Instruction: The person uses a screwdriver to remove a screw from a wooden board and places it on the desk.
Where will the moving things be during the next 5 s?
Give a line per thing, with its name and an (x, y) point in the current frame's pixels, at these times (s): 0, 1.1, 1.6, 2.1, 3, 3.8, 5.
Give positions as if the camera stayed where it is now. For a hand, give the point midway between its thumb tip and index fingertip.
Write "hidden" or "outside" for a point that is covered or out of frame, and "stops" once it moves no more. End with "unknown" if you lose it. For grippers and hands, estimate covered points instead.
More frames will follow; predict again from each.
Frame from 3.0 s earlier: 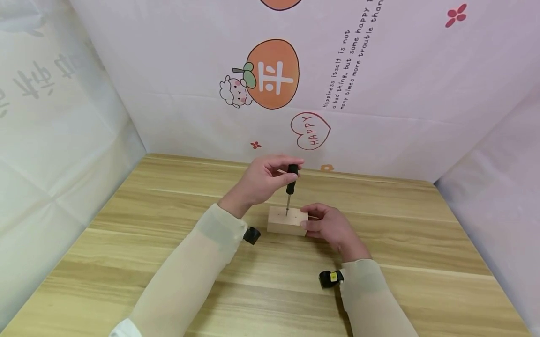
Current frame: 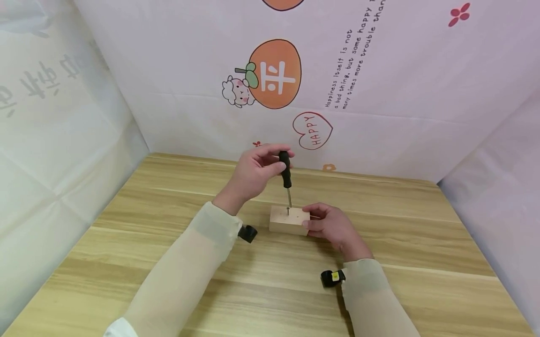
black-handled screwdriver: (287, 179) (220, 228) (223, 231) (223, 232) (219, 221) stops
left hand: (294, 157) (234, 200) (236, 205) (236, 206) (224, 152) (280, 207) (281, 210)
right hand: (307, 217) (307, 217) (307, 217) (307, 217) (308, 218) (307, 217) (302, 196)

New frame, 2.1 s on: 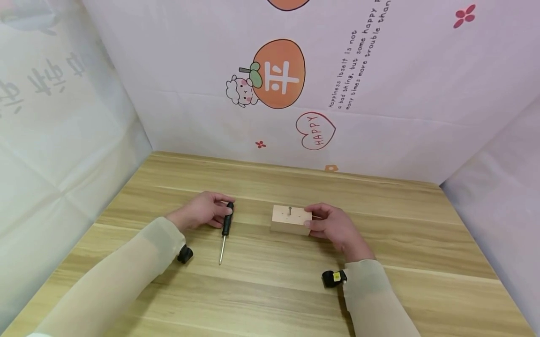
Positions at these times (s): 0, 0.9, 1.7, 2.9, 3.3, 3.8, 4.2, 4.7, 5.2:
black-handled screwdriver: (226, 230) (224, 219) stops
small metal screw: (290, 211) (290, 211) (290, 211) (290, 211) (289, 210) (288, 210) (287, 210) (290, 207) (311, 206)
left hand: (239, 206) (228, 151) (282, 207) stops
right hand: (310, 217) (310, 217) (309, 217) (305, 196) (292, 205) (291, 208) (293, 207) (295, 202) (315, 199)

